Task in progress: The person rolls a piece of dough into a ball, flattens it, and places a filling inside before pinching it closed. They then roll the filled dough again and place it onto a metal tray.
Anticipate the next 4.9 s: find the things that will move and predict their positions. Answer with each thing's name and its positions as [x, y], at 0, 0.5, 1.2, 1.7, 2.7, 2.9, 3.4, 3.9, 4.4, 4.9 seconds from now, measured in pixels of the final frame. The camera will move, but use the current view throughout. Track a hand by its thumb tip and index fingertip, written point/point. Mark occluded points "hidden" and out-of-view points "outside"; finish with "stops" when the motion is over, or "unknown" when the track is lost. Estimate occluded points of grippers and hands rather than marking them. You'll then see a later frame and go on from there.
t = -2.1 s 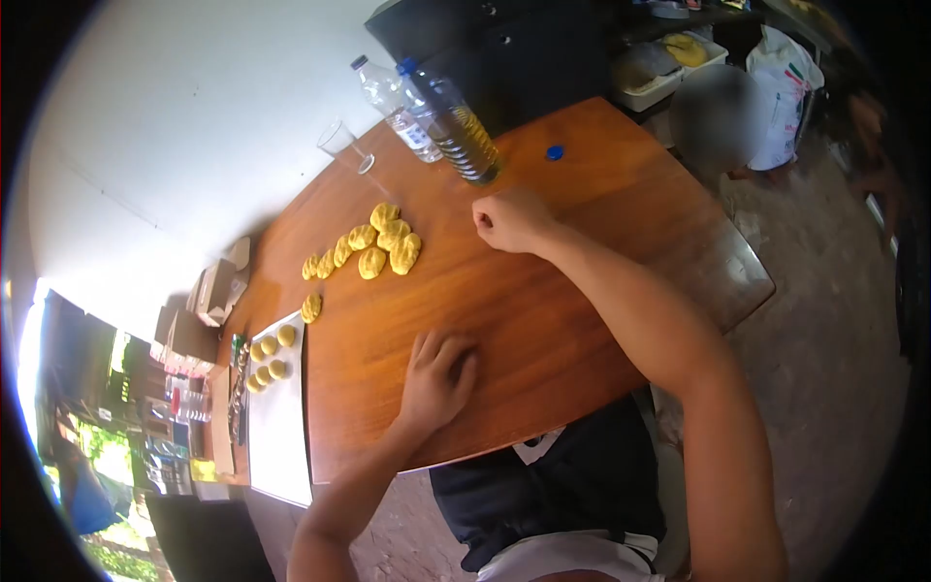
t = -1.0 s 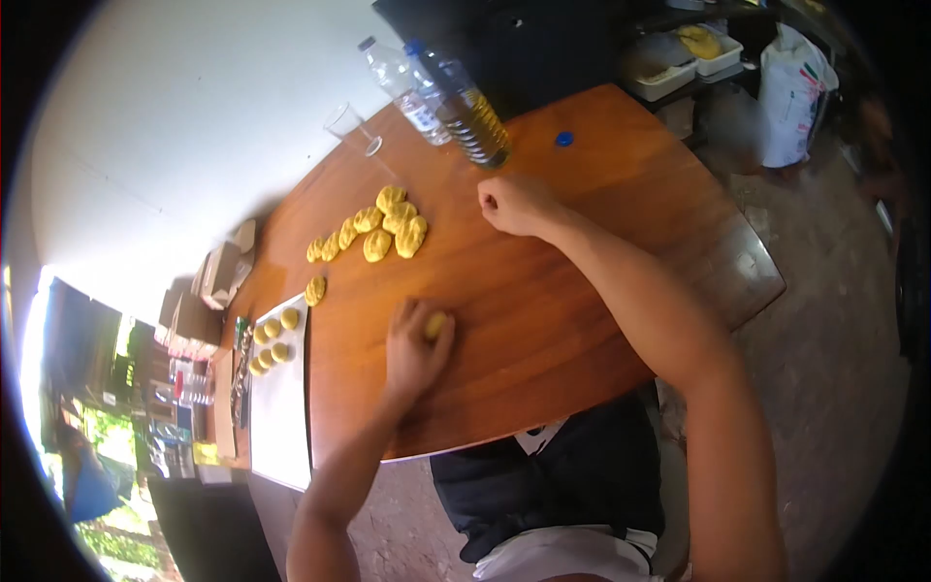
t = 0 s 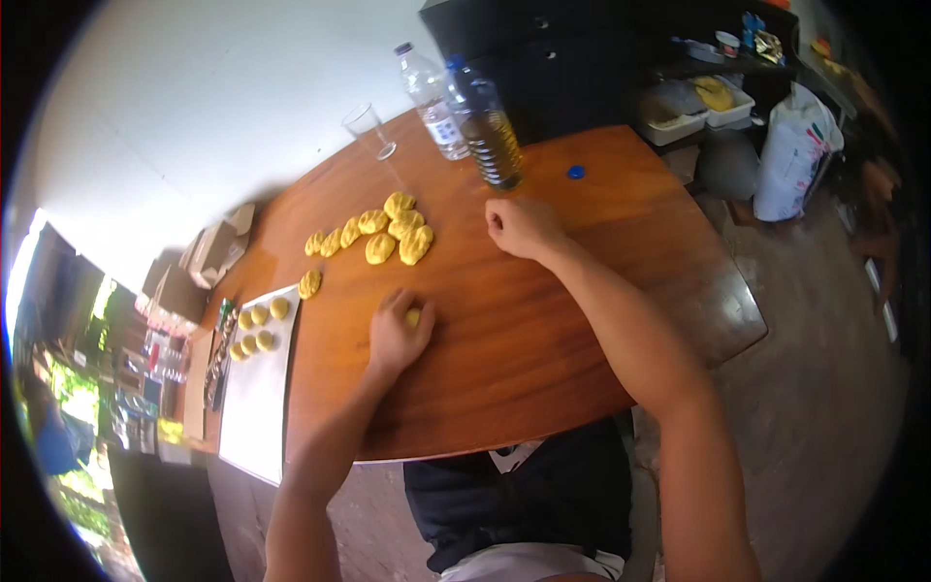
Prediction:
yellow dough ball: [412, 317] [414, 311] [450, 351] [448, 347] [436, 347] [434, 347] [439, 351] [427, 325] hidden hidden
left hand: [437, 312]/[429, 309] [431, 308]/[425, 301] [472, 365]/[462, 351] [471, 357]/[459, 345] [467, 341]/[465, 314] [445, 347]/[444, 323] [450, 351]/[451, 330] [447, 328]/[441, 319] [434, 313]/[427, 307] [464, 323]/[467, 303]

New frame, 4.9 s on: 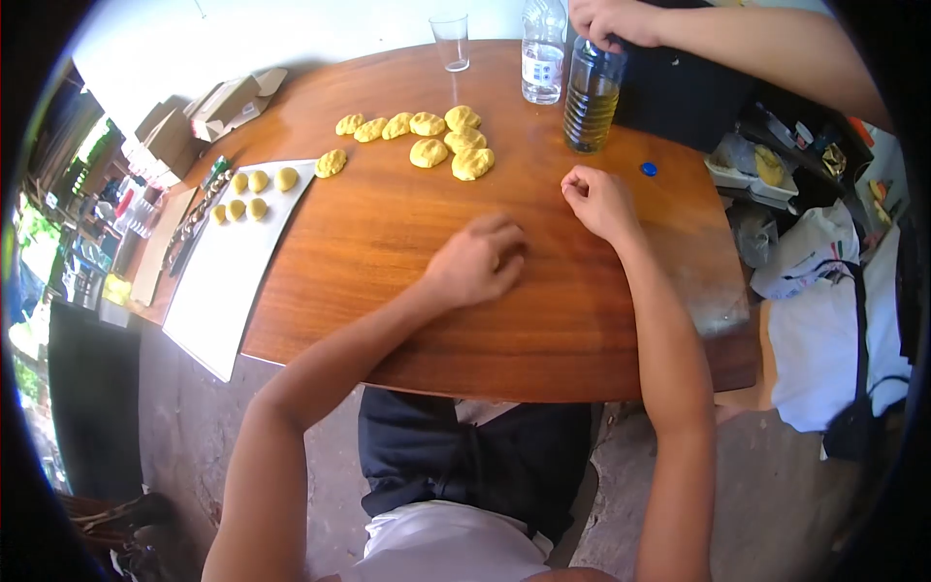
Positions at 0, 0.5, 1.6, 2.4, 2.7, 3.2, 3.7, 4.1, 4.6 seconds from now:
left hand: [508, 261]/[518, 242] [502, 282]/[511, 262] [491, 318]/[507, 288] [444, 269]/[453, 247] [471, 331]/[486, 300] [478, 331]/[495, 300] [492, 325]/[506, 291] [476, 261]/[480, 229] [463, 272]/[466, 236]

